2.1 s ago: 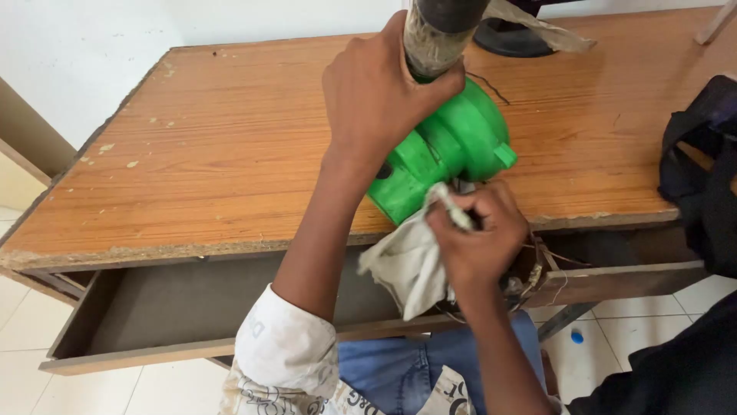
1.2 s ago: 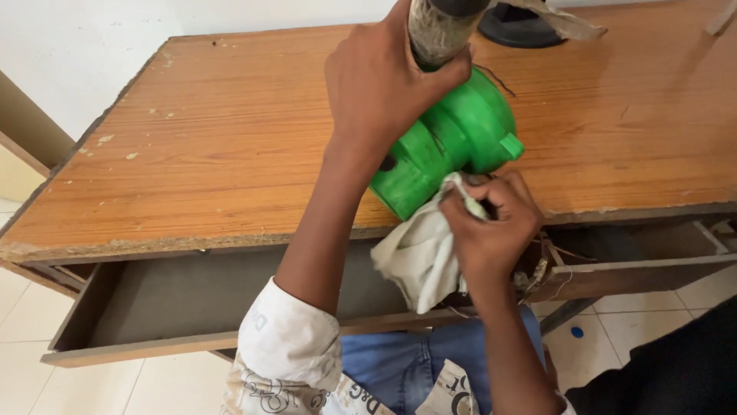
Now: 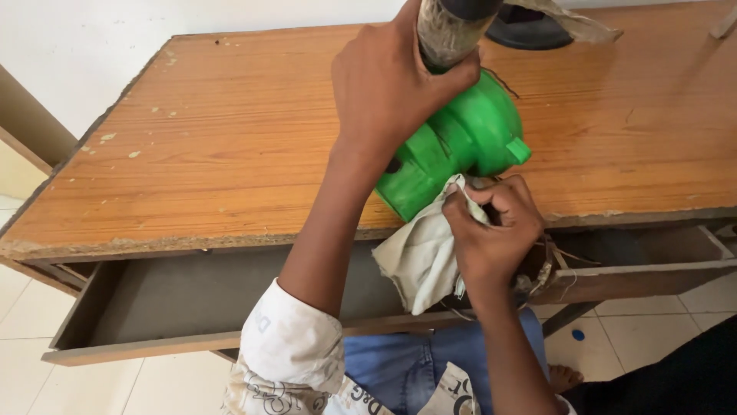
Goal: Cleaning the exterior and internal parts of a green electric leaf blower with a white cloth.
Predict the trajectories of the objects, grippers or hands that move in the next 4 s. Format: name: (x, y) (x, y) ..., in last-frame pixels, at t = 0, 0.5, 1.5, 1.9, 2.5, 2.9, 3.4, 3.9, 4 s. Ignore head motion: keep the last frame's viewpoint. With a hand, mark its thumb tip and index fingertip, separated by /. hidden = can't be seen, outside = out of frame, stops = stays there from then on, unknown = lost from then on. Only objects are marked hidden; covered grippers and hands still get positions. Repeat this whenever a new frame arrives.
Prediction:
green electric leaf blower: (458, 138) (458, 140) (459, 137) (445, 128) (414, 121) (421, 138) (424, 151) (405, 150) (401, 152)
white cleaning cloth: (424, 248) (425, 251) (540, 234) (576, 225) (469, 236) (462, 269) (456, 285) (417, 286) (404, 290)
left hand: (477, 55)/(435, 10) (474, 56)/(430, 25) (474, 57)/(450, 35) (456, 53)/(456, 26) outside/(440, 6) outside/(469, 3) (463, 4)/outside (436, 12)/(447, 9) (440, 18)/(448, 10)
right hand: (453, 194)/(467, 202) (453, 198)/(465, 205) (649, 177)/(636, 205) (711, 188)/(732, 198) (477, 195)/(482, 163) (462, 213)/(469, 181) (459, 232)/(463, 202) (422, 227)/(433, 191) (408, 237)/(421, 195)

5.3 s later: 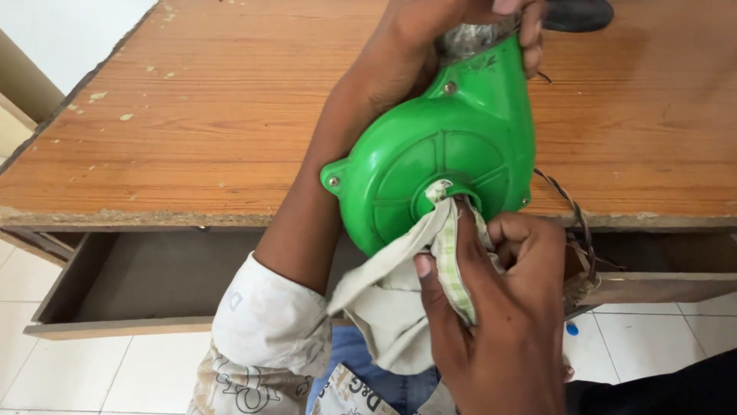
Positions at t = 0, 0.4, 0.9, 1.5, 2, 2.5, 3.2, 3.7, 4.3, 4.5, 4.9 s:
green electric leaf blower: (443, 144) (443, 149) (444, 144) (448, 147) (444, 145) (442, 147) (443, 151) (436, 153) (432, 162) stops
white cleaning cloth: (403, 279) (412, 285) (418, 283) (416, 285) (425, 287) (425, 289) (419, 289) (453, 294) (444, 291) (440, 293) (437, 286)
left hand: outside/(500, 15) outside/(496, 20) (505, 1)/(522, 23) outside/(509, 9) outside/(506, 6) outside/(500, 10) outside/(498, 14) outside/(490, 16) (490, 13)/(495, 16) outside/(490, 15) outside/(494, 10)
right hand: (426, 266)/(456, 207) (436, 274)/(455, 209) (445, 275)/(461, 209) (440, 277)/(459, 209) (455, 288)/(456, 211) (455, 287)/(455, 214) (451, 290)/(449, 208) (481, 290)/(454, 213) (475, 292)/(442, 223) (476, 282)/(432, 218) (474, 297)/(443, 217)

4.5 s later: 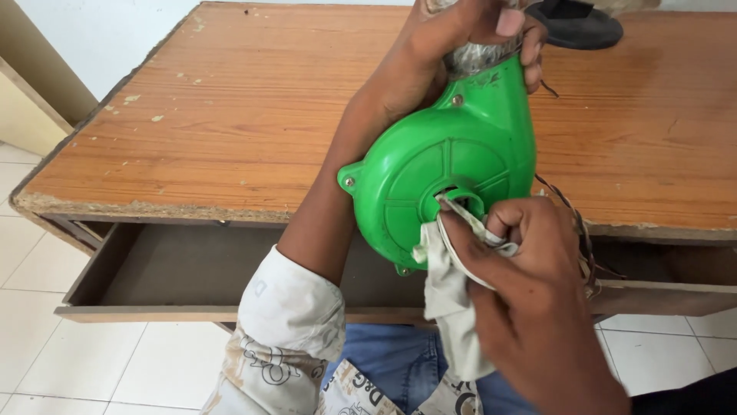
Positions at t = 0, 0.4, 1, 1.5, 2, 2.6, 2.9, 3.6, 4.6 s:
green electric leaf blower: (449, 157) (449, 159) (447, 157) (446, 152) (452, 146) stops
white cleaning cloth: (451, 288) (448, 281) (457, 279) (504, 259) (470, 264) (437, 278) (439, 279) (442, 289) (408, 315)
left hand: outside/(505, 27) outside/(509, 22) (498, 13)/(509, 15) (488, 7)/(501, 26) outside/(522, 21) (494, 4)/(530, 34) (496, 3)/(524, 39) outside/(523, 34) (518, 6)/(531, 31)
right hand: (487, 279)/(445, 216) (484, 293)/(456, 216) (489, 282)/(459, 215) (525, 261)/(536, 206) (493, 257)/(496, 209) (459, 277)/(454, 230) (471, 276)/(465, 227) (472, 291)/(464, 231) (438, 286)/(451, 230)

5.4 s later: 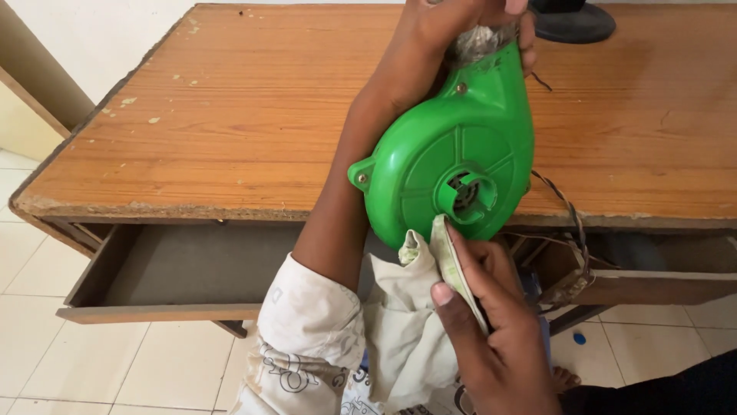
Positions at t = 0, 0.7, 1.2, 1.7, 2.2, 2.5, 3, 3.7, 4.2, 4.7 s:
white cleaning cloth: (412, 314) (407, 296) (394, 272) (388, 267) (388, 299) (402, 312) (402, 307) (418, 316) (485, 222) (503, 226)
right hand: (434, 289)/(439, 224) (428, 287)/(437, 229) (411, 290)/(425, 214) (411, 295)/(410, 214) (410, 302)/(409, 231) (429, 307)/(423, 248) (427, 300)/(418, 238) (458, 304)/(443, 247) (481, 248)/(530, 173) (498, 244)/(524, 197)

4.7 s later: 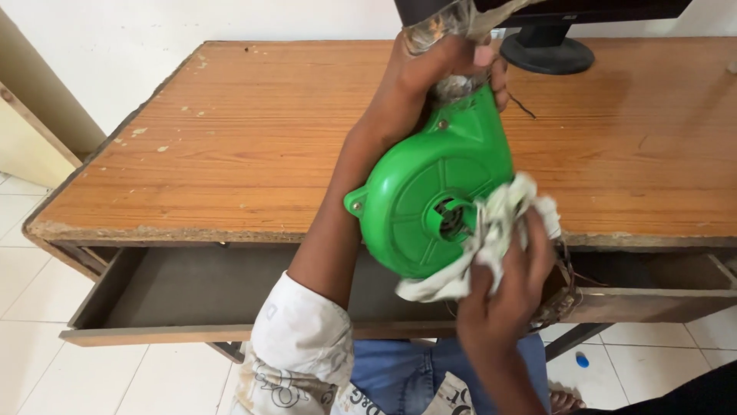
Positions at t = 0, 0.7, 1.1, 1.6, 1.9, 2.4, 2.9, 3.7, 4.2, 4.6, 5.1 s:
green electric leaf blower: (440, 175) (439, 186) (442, 188) (429, 171) (435, 156) (434, 141) (427, 137) (425, 143) (430, 151) (427, 149) (429, 144)
white cleaning cloth: (489, 240) (505, 221) (494, 252) (491, 242) (501, 251) (495, 228) (508, 261) (502, 212) (485, 216) (481, 225) (430, 236)
left hand: (482, 51)/(493, 51) (475, 71)/(480, 40) (475, 76)/(484, 42) (417, 87)/(446, 58) (480, 27)/(435, 19) (473, 34)/(474, 42) (463, 17)/(447, 6) (453, 77)/outside (456, 108)/outside (453, 90)/(475, 6) (457, 78)/outside
right hand: (485, 257)/(507, 213) (516, 236)/(524, 193) (513, 264)/(516, 229) (496, 249)/(504, 219) (495, 248)/(495, 214) (496, 222)/(511, 196) (493, 237)/(498, 228) (523, 186)/(532, 162) (492, 194)/(504, 161) (487, 196)/(485, 183) (431, 210)/(442, 174)

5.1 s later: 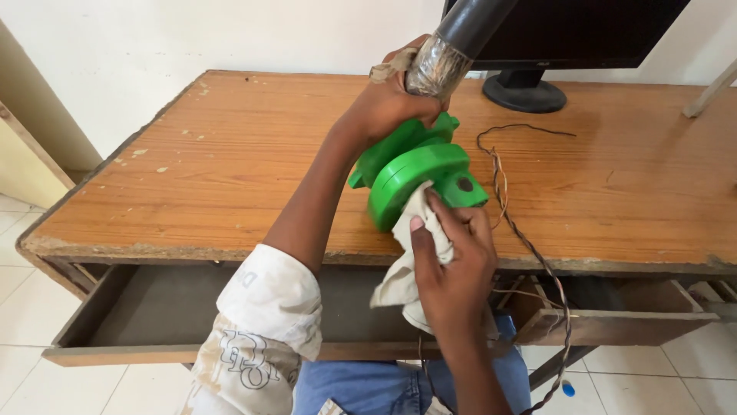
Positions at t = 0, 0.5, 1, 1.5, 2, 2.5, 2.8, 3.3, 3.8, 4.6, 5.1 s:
white cleaning cloth: (411, 251) (400, 244) (396, 250) (395, 251) (392, 247) (411, 239) (473, 203) (484, 205) (464, 213) (465, 202) (441, 217)
left hand: (437, 109)/(445, 36) (438, 114)/(453, 52) (440, 108)/(452, 60) (437, 109)/(435, 38) (435, 114)/(451, 59) (438, 113)/(449, 55) (432, 119)/(437, 44) (431, 115)/(435, 44) (429, 116)/(440, 41) (429, 116)/(451, 56) (430, 115)/(442, 40)
right hand: (412, 227)/(422, 194) (396, 242)/(405, 216) (392, 239)/(405, 221) (394, 237)/(409, 230) (390, 233)/(402, 221) (406, 229)/(421, 219) (473, 167)/(481, 144) (474, 174)/(481, 168) (457, 177)/(462, 167) (470, 165)/(480, 162) (446, 180)/(459, 181)

